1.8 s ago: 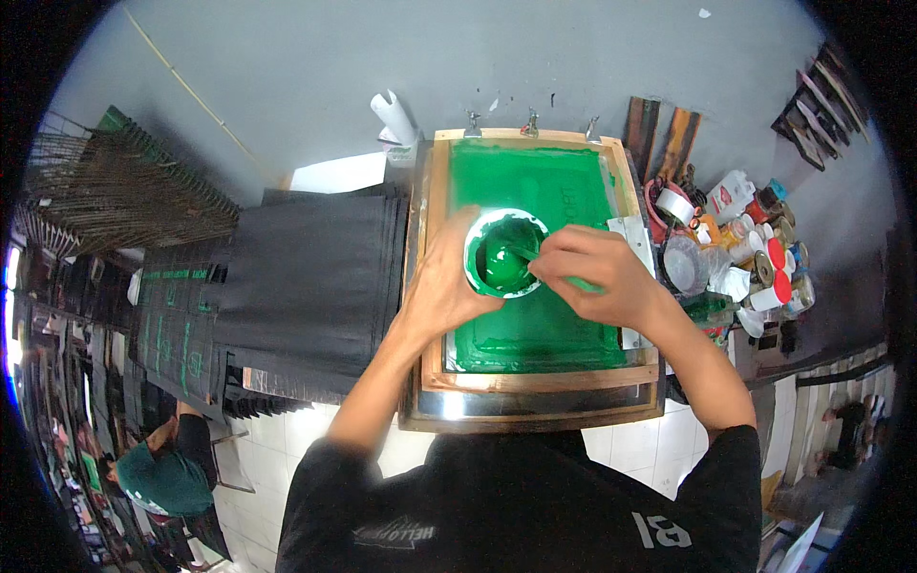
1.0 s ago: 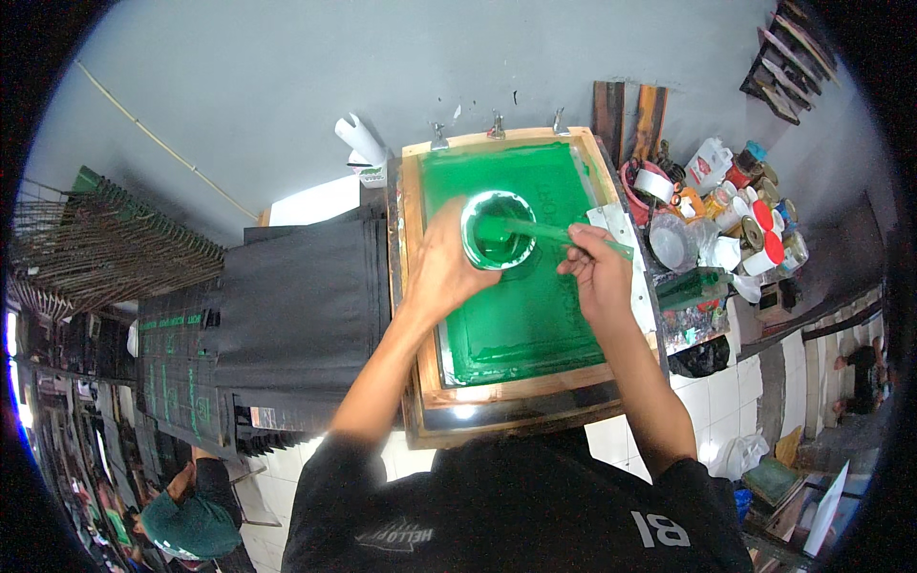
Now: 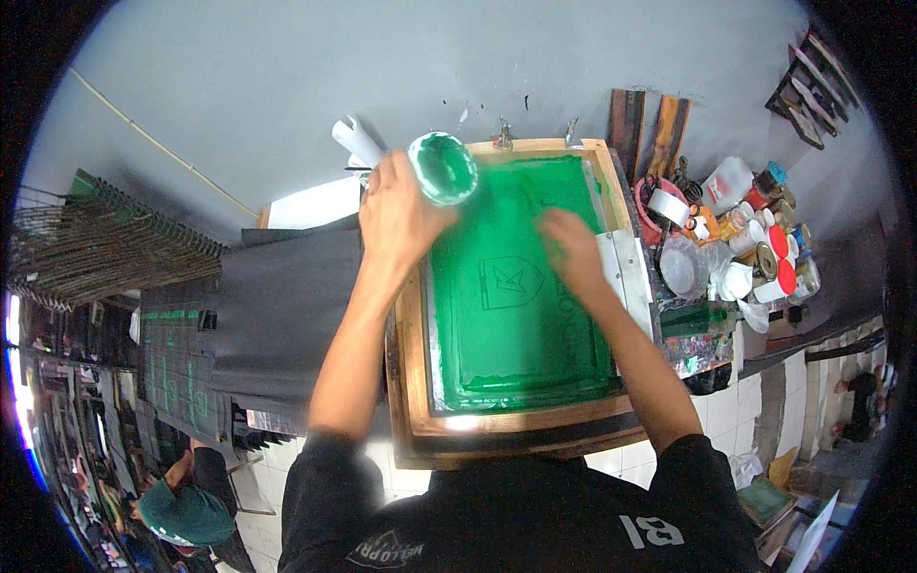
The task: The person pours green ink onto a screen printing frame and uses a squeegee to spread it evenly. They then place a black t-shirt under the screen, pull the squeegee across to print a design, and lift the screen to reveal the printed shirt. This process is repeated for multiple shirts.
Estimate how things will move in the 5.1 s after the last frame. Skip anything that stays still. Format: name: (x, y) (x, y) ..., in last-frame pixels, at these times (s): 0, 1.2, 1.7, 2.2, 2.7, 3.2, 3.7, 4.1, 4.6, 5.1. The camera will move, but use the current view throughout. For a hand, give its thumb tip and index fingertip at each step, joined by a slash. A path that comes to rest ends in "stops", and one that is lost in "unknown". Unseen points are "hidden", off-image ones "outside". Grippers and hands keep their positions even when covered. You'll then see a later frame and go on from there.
white tub of green ink: (438, 169) (473, 199) (436, 179) (418, 177) (440, 192) (469, 200) (443, 181) (430, 180) (438, 183) (475, 180)
green ink spatula: (537, 205) (536, 201) (538, 172) (495, 246) (583, 189) (525, 206) (538, 176) (505, 233) (580, 185) (523, 180)
left hand: (443, 203)/(404, 158) (465, 230)/(442, 163) (433, 209)/(411, 155) (417, 206)/(385, 156) (436, 219)/(406, 160) (460, 231)/(438, 167) (434, 213)/(418, 153) (424, 213)/(400, 153) (428, 212)/(405, 157) (465, 209)/(447, 150)
right hand: (549, 242)/(543, 224) (525, 197)/(522, 195) (578, 163)/(574, 161) (499, 284)/(481, 271) (569, 195)/(565, 188) (530, 194)/(524, 191) (589, 172)/(582, 170) (522, 272)/(506, 251) (571, 185)/(566, 176) (505, 180)/(501, 177)

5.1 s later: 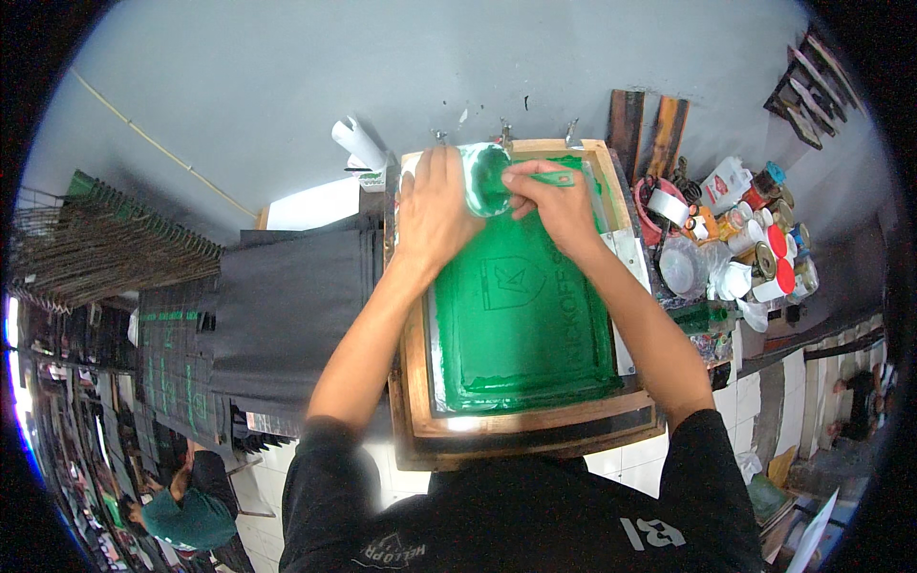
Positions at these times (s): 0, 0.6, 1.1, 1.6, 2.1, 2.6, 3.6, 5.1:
white tub of green ink: (480, 179) (460, 164) (453, 166) (444, 172) (453, 174) (479, 176) (679, 336) (686, 366)
green ink spatula: (527, 179) (555, 159) (588, 193) (540, 208) (587, 167) (510, 125) (730, 341) (730, 341)
left hand: (470, 208)/(453, 148) (447, 187)/(436, 139) (444, 196)/(424, 141) (436, 204)/(409, 150) (448, 204)/(423, 149) (471, 207)/(444, 149) (677, 375)/(661, 304) (693, 377)/(663, 357)
right hand: (511, 179)/(507, 176) (607, 158)/(604, 156) (591, 193)/(591, 184) (545, 222)/(540, 210) (582, 164)/(583, 157) (496, 128)/(501, 124) (726, 368)/(727, 365) (713, 313)/(713, 292)

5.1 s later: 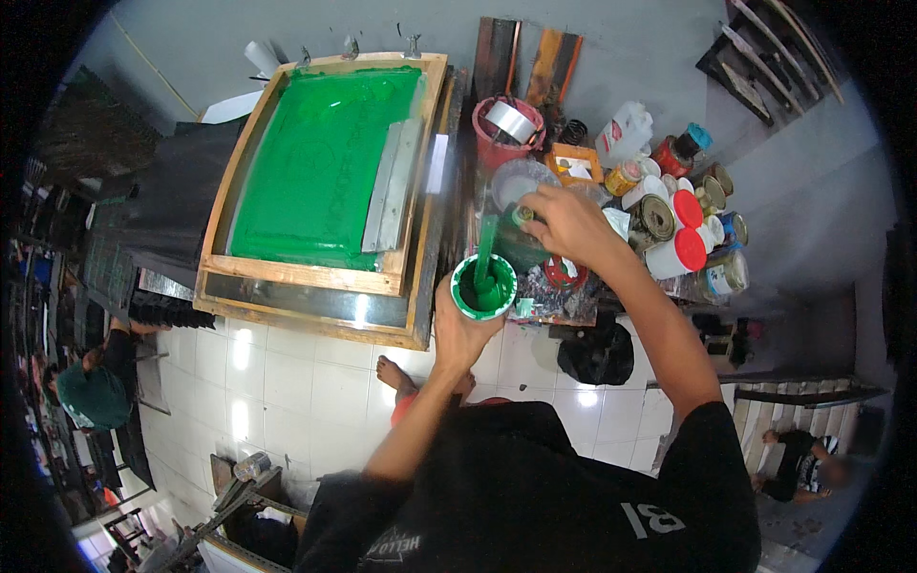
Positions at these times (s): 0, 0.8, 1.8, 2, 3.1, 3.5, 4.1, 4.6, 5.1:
white tub of green ink: (484, 286) (491, 272) (502, 268) stops
dark green jerrycan: (519, 239) (519, 239) (544, 240) (544, 241) (540, 240) (637, 316) (550, 363) hidden hidden
left hand: (503, 311)/(458, 270) (510, 300)/(469, 257) (569, 306)/(545, 252) (567, 310)/(543, 253) (554, 313)/(548, 252) (464, 415)/(466, 378) (354, 448)/(339, 438) (376, 440)/(364, 435) (362, 456)/(359, 452)
right hand: (526, 227)/(531, 205) (554, 235)/(572, 242) (544, 214)/(554, 199) (545, 218)/(557, 204) (546, 242)/(566, 235) (675, 348)/(687, 351) (547, 369)/(552, 373) (543, 328)/(544, 331) (518, 466)/(522, 461)

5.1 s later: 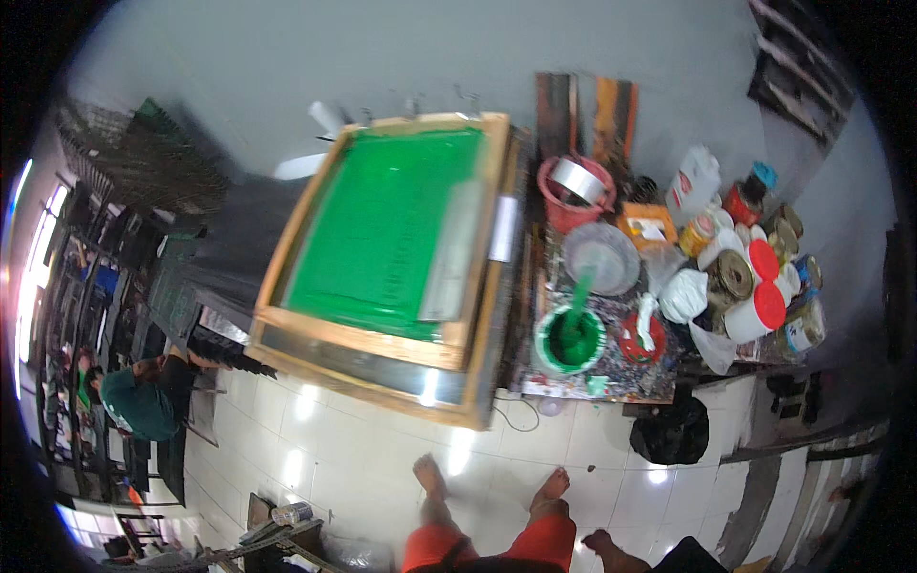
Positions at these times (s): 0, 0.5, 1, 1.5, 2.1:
metal squeegee: (451, 251) (451, 251) (464, 246) (307, 261) (307, 296)
left hand: (407, 526)/(405, 522) (313, 460)/(319, 463) (269, 357)/(267, 341) (296, 343)/(272, 293) (299, 338)/(270, 286)
right hand: (575, 546)/(580, 541) (511, 319)/(525, 334) (479, 262)/(507, 256) (371, 277)/(377, 263) (369, 319)/(368, 306)

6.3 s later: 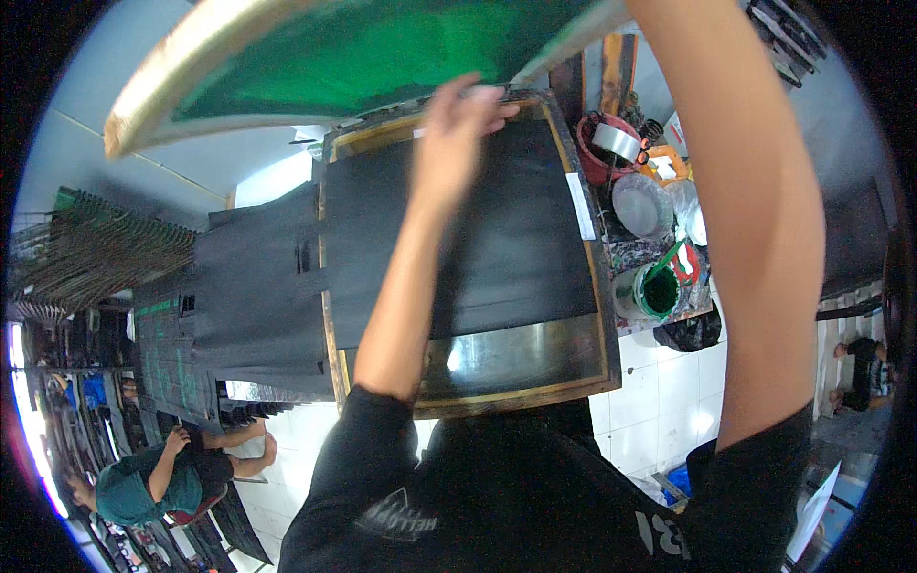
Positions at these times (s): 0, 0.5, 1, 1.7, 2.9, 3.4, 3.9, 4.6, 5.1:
metal squeegee: hidden (430, 320) (441, 261) (418, 101) (425, 109) (427, 135) (432, 203) (451, 348) (450, 348)
wooden printing screen with green mesh: (372, 54) (448, 230) stops
left hand: (495, 105)/(474, 79) (433, 377)/(443, 388) (440, 383)/(442, 404) (398, 393)/(421, 399) (384, 123)/(383, 113) (385, 146)/(384, 138) (386, 214)/(383, 203) (389, 368)/(394, 349) (401, 384)/(336, 350)
right hand: outside (475, 321)/(485, 306) (465, 261)/(466, 252) (445, 102)/(445, 90) (461, 108)/(477, 100) (457, 134)/(481, 126) (465, 201)/(490, 191) (506, 356)/(510, 339) (519, 350)/(509, 328)

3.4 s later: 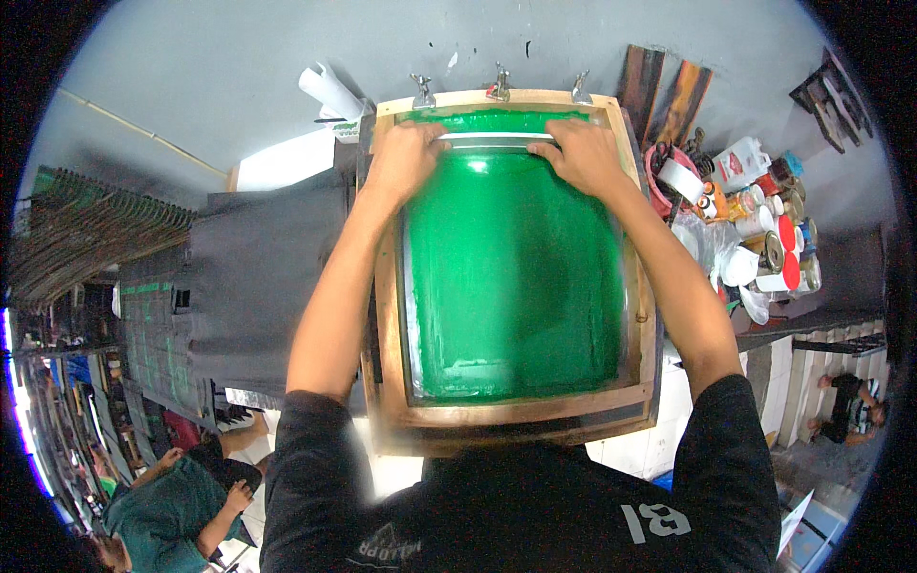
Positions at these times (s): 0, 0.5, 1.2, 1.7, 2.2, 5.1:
metal squeegee: (494, 140) (500, 226) (509, 388) (509, 389) (572, 123) hidden
wooden printing screen with green mesh: (513, 258) (513, 258) (513, 258) (512, 265) (483, 164) hidden
black fabric bag: (261, 279) (261, 279) (261, 279) (261, 279) (261, 279) (482, 262)
left hand: (443, 145)/(440, 134) (445, 232)/(440, 218) (441, 409)/(450, 390) (443, 416)/(384, 391) (330, 327)/(251, 279) (624, 226)/(575, 148)
right hand: (529, 145)/(554, 140) (538, 230)/(565, 221) (559, 395)/(567, 381) (577, 394)/(576, 375) (745, 194)/(756, 200) unknown

